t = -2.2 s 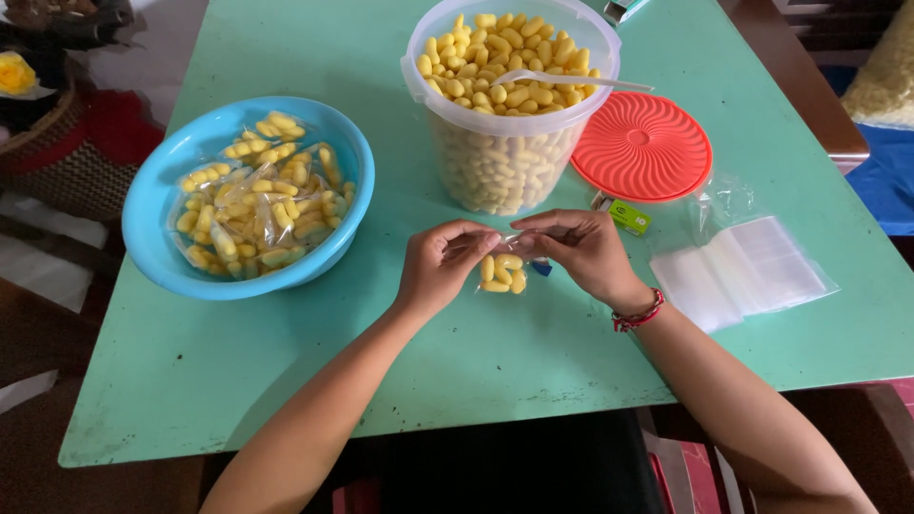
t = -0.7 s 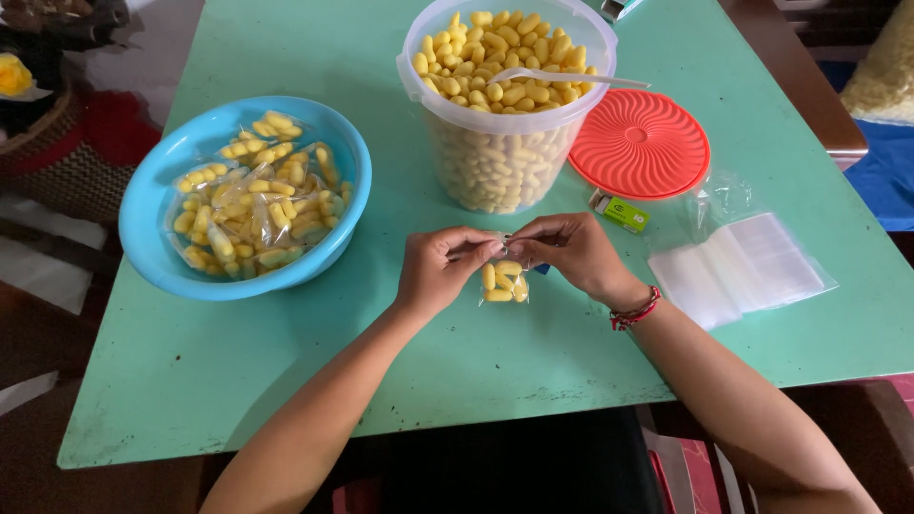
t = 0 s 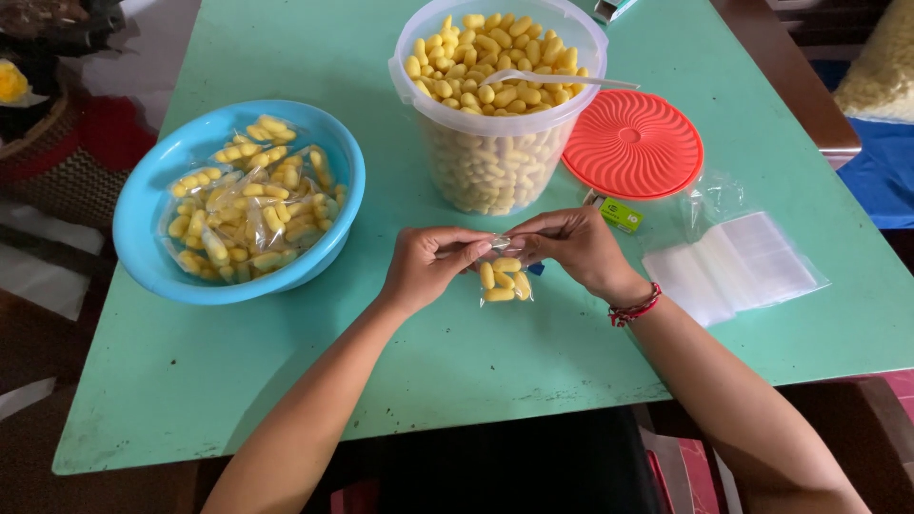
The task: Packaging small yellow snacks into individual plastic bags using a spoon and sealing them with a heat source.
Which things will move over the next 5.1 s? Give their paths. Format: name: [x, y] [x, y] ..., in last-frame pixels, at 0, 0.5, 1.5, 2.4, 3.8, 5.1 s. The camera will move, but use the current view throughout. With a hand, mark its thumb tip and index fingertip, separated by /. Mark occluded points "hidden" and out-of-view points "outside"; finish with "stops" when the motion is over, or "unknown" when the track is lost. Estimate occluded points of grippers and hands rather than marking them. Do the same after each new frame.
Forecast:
small clear bag of yellow snacks: [504, 276] [505, 272] [505, 275] [500, 269] [498, 257] [487, 247]
left hand: [487, 245]/[493, 232] [481, 240]/[491, 223] [470, 254]/[485, 245] [491, 249]/[481, 212] [483, 236]/[485, 230] [467, 222]/[465, 217]
right hand: [515, 242]/[507, 236] [520, 237]/[512, 229] [520, 249]/[514, 238] [510, 249]/[507, 237] [508, 241]/[508, 233] [516, 234]/[517, 212]

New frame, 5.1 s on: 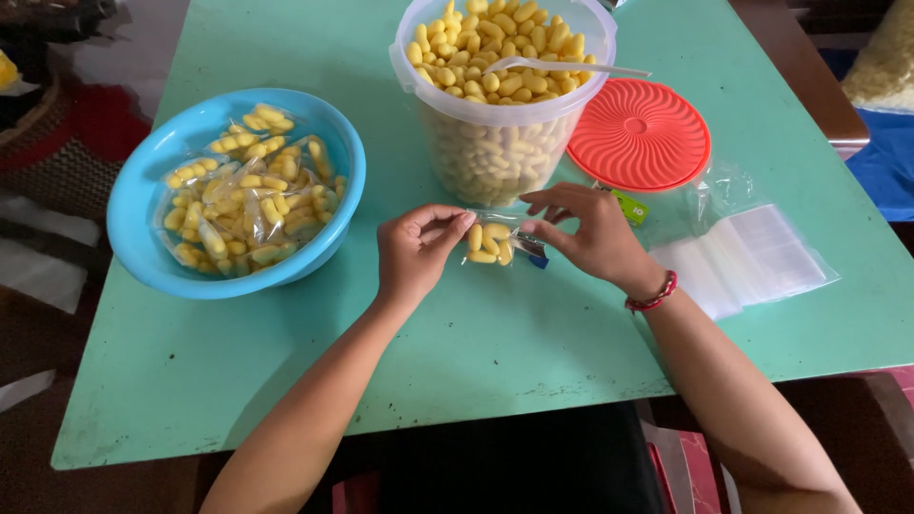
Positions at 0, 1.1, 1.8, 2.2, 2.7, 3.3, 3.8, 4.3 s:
small clear bag of yellow snacks: [490, 240] [497, 266] [496, 273] [490, 258] [494, 266] [495, 268] [494, 251] [493, 252]
metal stapler with blue tips: [528, 248] [539, 218] [535, 227] [537, 223] [536, 229] [537, 227] [551, 208] [553, 212]
left hand: [469, 215]/[468, 209] [487, 243]/[486, 239] [485, 247]/[490, 240] [509, 264]/[496, 239] [513, 275]/[495, 259] [513, 272]/[499, 249] [503, 257]/[493, 230] [503, 256]/[493, 227]
right hand: [520, 227]/[522, 204] [513, 259]/[513, 224] [506, 263]/[506, 238] [510, 259]/[508, 235] [509, 264]/[509, 241] [510, 259]/[512, 237] [529, 247]/[529, 222] [527, 245]/[528, 222]

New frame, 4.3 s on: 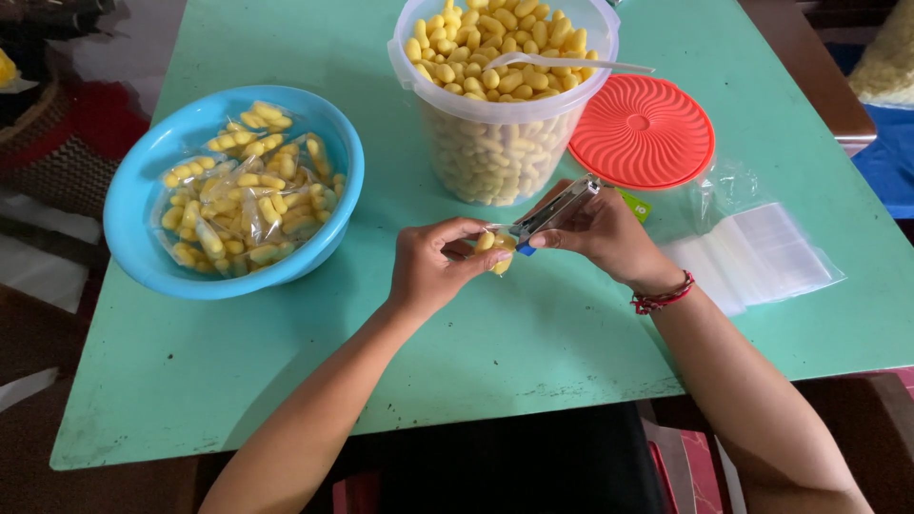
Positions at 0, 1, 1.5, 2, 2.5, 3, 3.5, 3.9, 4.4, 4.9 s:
small clear bag of yellow snacks: [494, 250] [483, 261] [481, 268] [488, 244] [484, 252] [257, 154] [221, 193] stops
metal stapler with blue tips: [556, 210] [540, 225] [539, 226] [556, 213] [548, 219] [552, 205] [532, 228] [526, 241] [521, 246] [519, 249]
left hand: [505, 255]/[494, 225] [516, 272]/[502, 254] [514, 274]/[502, 262] [506, 262]/[493, 242] [500, 264]/[492, 245] [264, 172]/[253, 155] [214, 219]/[221, 185] [330, 189]/[336, 158] [497, 239]/[487, 248] [492, 246]/[480, 250]
right hand: [529, 244]/[530, 220] [517, 261]/[519, 242] [513, 259]/[520, 246] [522, 245]/[530, 226] [516, 254]/[519, 227] [537, 222]/[524, 214] [532, 249]/[532, 228] [530, 261]/[517, 228] [528, 258]/[519, 238] [525, 259]/[521, 242]

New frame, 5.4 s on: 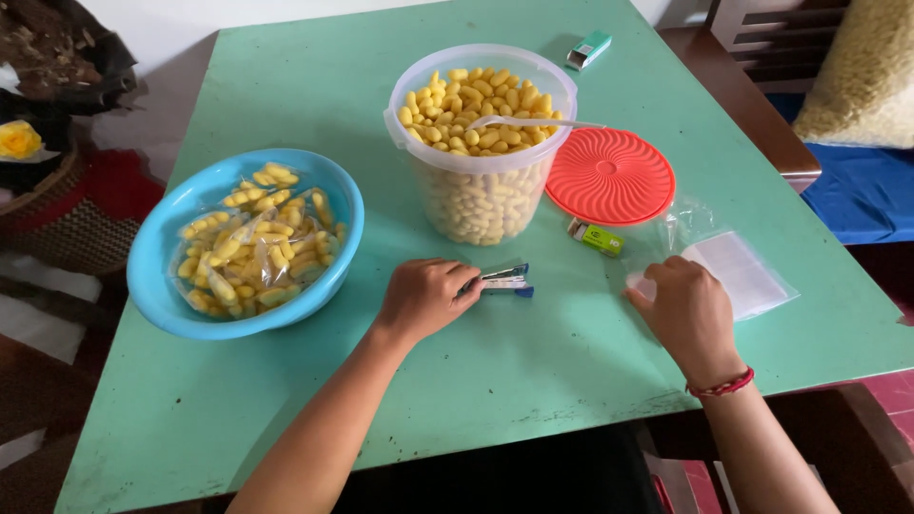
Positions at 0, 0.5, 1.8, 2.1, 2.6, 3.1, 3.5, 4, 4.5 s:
small empty clear plastic bag: hidden [645, 288] [641, 236] [518, 234] [494, 264] [482, 255] [483, 258] [484, 258] [489, 253]
left hand: [475, 280]/[472, 283] [472, 281]/[471, 284] [485, 284]/[488, 268] [493, 285]/[478, 230] [484, 276]/[492, 271] [471, 256]/[471, 250] [477, 265]/[468, 256] stops
right hand: [635, 300]/[652, 288] [651, 289]/[652, 292] [646, 219]/[657, 226] [544, 226]/[534, 216] [503, 266]/[491, 248] [496, 274]/[489, 254] [492, 264]/[491, 260] [494, 263]/[492, 246] [513, 246]/[510, 241]

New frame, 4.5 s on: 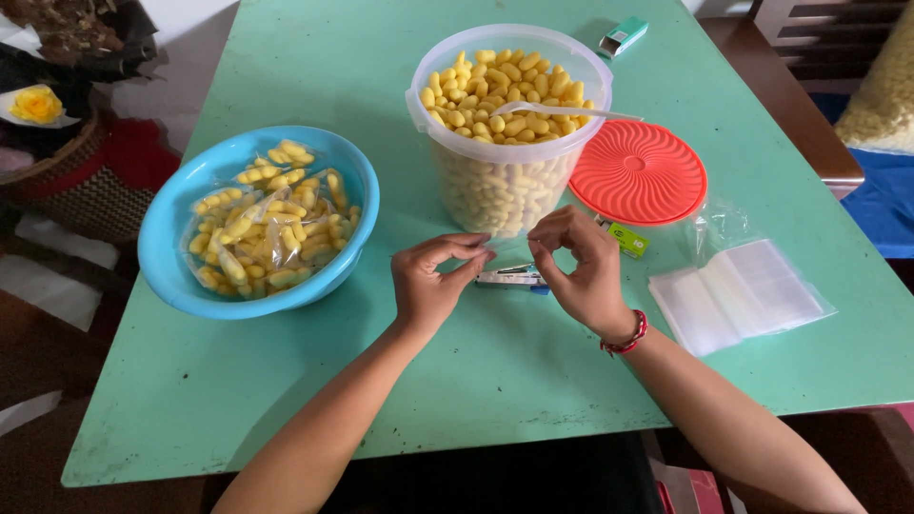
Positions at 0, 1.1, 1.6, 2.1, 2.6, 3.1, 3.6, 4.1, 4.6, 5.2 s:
small empty clear plastic bag: [508, 247] [489, 236] [500, 253] [502, 256] [518, 245] [533, 238] [528, 245] [502, 249] [497, 242] [504, 228]
left hand: [492, 255]/[487, 252] [476, 243]/[468, 257] [488, 245]/[478, 262] [492, 252]/[484, 261] [509, 254]/[519, 238] [534, 290]/[543, 245] [529, 279]/[531, 230] [502, 270]/[500, 227] [481, 238]/[482, 231] [492, 259]/[490, 252]
right hand: [534, 241]/[531, 236] [523, 250]/[509, 244] [523, 241]/[506, 247] [531, 242]/[509, 242] [530, 243]/[507, 234] [534, 231]/[514, 220] [515, 251]/[512, 238] [511, 276]/[512, 240] [514, 272]/[513, 236] [531, 255]/[530, 221]

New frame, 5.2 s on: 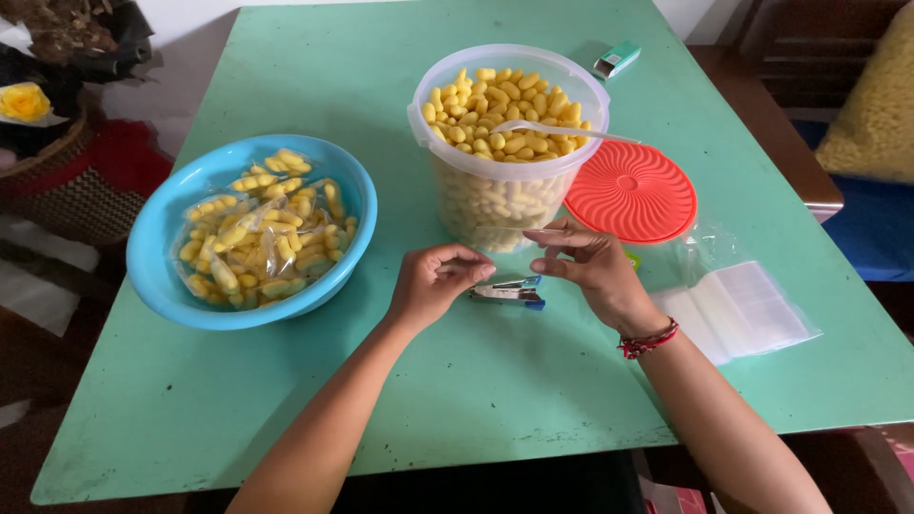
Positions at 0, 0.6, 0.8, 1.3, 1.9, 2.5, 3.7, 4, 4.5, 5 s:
small empty clear plastic bag: [503, 241] [509, 252] [509, 257] [505, 242] [501, 266] [499, 267] [480, 273] stops
translucent white plastic spoon: [553, 128] [553, 128] [553, 128] [553, 128] [553, 128] [553, 128] [540, 109] [561, 103] [538, 118] [550, 105]
left hand: [490, 271]/[488, 265] [485, 272]/[486, 268] [482, 266]/[483, 264] [481, 275]/[479, 270] [490, 286]/[494, 249] [487, 281]/[479, 261] [505, 287]/[490, 278] stops
right hand: [529, 269]/[529, 235] [536, 262]/[533, 247] [538, 259]/[537, 252] [538, 264]/[533, 238] [516, 287]/[517, 259] [517, 286]/[517, 258] [578, 90]/[576, 97] [576, 92]/[600, 81] [550, 110]/[574, 115] [561, 95]/[588, 93]

